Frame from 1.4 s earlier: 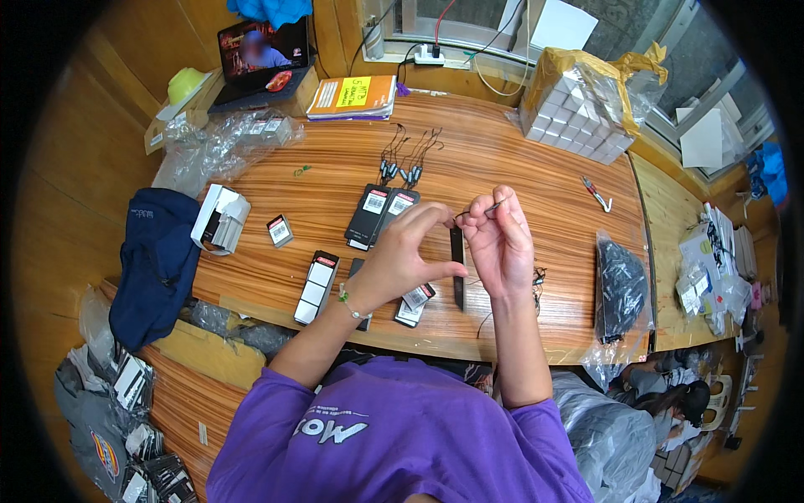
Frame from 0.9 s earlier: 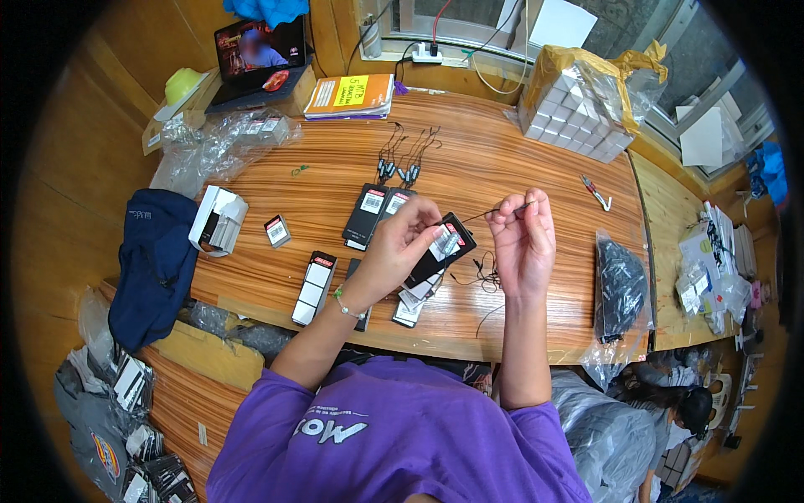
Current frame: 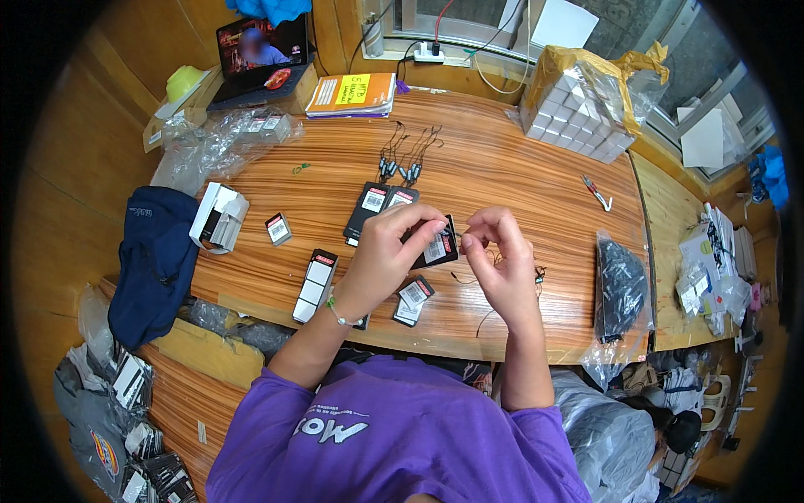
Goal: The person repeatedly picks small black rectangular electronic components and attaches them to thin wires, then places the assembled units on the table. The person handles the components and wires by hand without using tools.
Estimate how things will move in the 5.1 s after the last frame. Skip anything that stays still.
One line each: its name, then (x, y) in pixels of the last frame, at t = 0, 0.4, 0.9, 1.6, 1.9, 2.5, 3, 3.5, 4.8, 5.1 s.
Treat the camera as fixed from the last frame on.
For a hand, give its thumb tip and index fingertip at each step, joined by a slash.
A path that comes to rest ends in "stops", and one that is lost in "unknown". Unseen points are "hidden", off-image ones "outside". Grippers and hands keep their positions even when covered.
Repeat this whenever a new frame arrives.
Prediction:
black hang tag set with barcode label: (436, 245) (447, 242) (436, 260) (442, 255) (448, 251) (448, 239) (458, 241) (442, 264) (398, 218) (398, 218)
black string with plastic seal: (461, 235) (454, 232) (455, 241) (460, 236) (481, 222) (497, 196) (493, 187) (467, 170) (415, 173) (413, 173)
left hand: (438, 228)/(440, 223) (438, 234)/(445, 222) (445, 241)/(452, 233) (456, 238)/(461, 212) (468, 277)/(454, 231) (462, 270)/(447, 236) (474, 267)/(468, 211) (443, 239)/(451, 213) (362, 197)/(358, 172) (363, 291)/(368, 247)
right hand: (468, 236)/(475, 223) (468, 238)/(475, 225) (461, 244)/(474, 235) (461, 242)/(459, 241) (480, 227)/(471, 231) (494, 203)/(484, 197) (482, 198)/(475, 191) (461, 175)/(454, 172) (410, 111)/(408, 114) (418, 179)/(416, 175)

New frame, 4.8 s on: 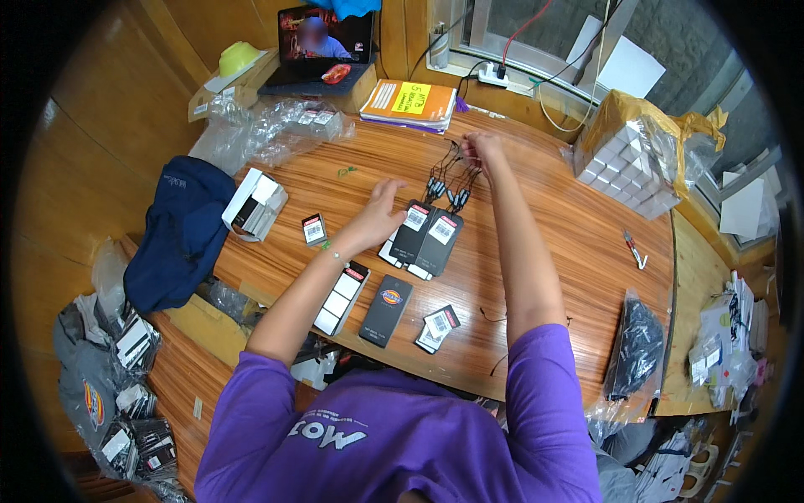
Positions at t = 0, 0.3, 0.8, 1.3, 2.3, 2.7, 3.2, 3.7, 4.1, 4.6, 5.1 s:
black hang tag with logo: (386, 309) (386, 309) (386, 309) (394, 324) (455, 345) (506, 354) (514, 347) (506, 355) (512, 299) (515, 297) (519, 294)
small barcode tag: (441, 322) (441, 322) (441, 320) (440, 333) (453, 332) (512, 344) (518, 341) (511, 350) (516, 289) stops
black string with plastic seal: hidden hidden hidden hidden (542, 323) (555, 314) (539, 320) (562, 310) (533, 313) stops
left hand: (406, 215)/(407, 188) (391, 310)/(404, 267) (387, 312)/(397, 273) (392, 305)/(397, 291) (446, 328)/(457, 310) (509, 334)/(520, 329) (521, 334)/(530, 329) (514, 340)/(525, 336) (509, 283)/(517, 268) (507, 284)/(518, 268) (508, 290)/(520, 276)
right hand: (467, 133)/(464, 135) (465, 208)/(464, 203) (442, 326)/(456, 307) (439, 331)/(450, 311) (537, 333)/(542, 330) (559, 311)/(557, 308) (537, 319)/(535, 317) (587, 299)/(577, 299) (540, 299)/(538, 301) (526, 298)/(528, 300) (526, 294)/(526, 296)

